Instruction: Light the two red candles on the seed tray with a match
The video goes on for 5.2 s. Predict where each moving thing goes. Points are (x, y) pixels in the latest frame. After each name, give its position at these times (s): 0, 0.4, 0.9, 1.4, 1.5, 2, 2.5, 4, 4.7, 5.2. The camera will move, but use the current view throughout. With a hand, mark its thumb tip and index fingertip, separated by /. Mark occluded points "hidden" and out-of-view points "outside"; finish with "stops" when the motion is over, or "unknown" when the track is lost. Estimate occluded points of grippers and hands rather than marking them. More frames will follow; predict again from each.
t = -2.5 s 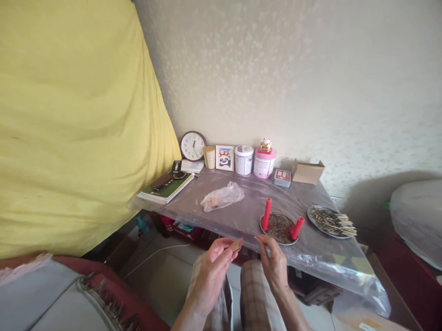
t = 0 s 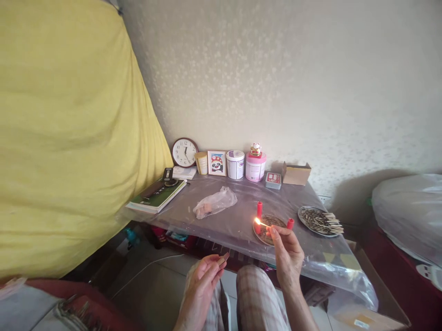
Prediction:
wooden match: (265, 225) (264, 223) (265, 220) (268, 209) (268, 208) (267, 207) (267, 207) (266, 205) (295, 216) (300, 225)
right hand: (271, 229)/(271, 230) (271, 228)/(273, 230) (271, 225)/(275, 226) (273, 213)/(274, 217) (272, 212)/(273, 216) (270, 210)/(270, 213) (270, 209)/(270, 213) (269, 207)/(270, 212) (301, 221)/(303, 226) (307, 231)/(307, 234)

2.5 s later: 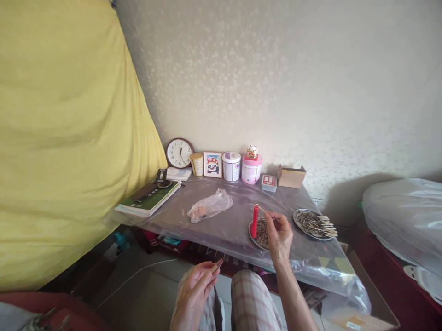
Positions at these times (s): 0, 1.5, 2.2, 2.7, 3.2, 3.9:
wooden match: (263, 211) (263, 209) (291, 221) (296, 229) stops
right hand: (266, 213)/(266, 217) (266, 211)/(267, 216) (298, 226)/(300, 231) (303, 235)/(303, 238) (300, 234)/(301, 238) (300, 233)/(299, 237)

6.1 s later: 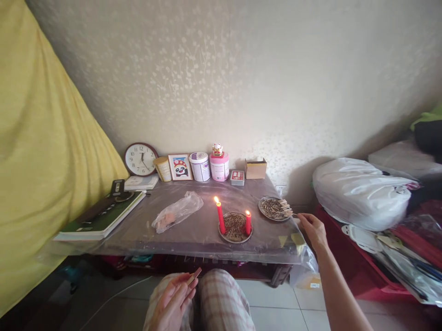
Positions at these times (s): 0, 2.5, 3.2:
small brown match striker card: (195, 275) (193, 306) (194, 307)
left hand: (183, 281)/(188, 277) (190, 313)/(190, 302) (191, 314)/(191, 303)
right hand: (297, 213)/(297, 217) (194, 318)/(198, 305) (195, 319)/(200, 305)

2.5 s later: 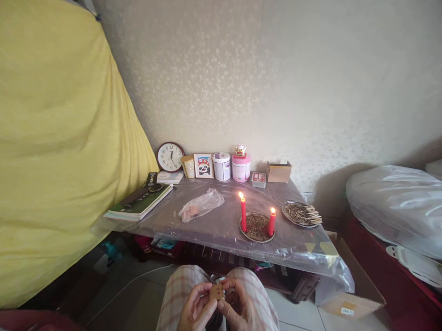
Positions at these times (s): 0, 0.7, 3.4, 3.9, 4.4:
small brown match striker card: (216, 292) (217, 294) (217, 306) stops
left hand: (216, 296)/(213, 289) (216, 297)/(214, 290) (218, 313)/(216, 301) (218, 317)/(216, 303) (217, 312)/(215, 296)

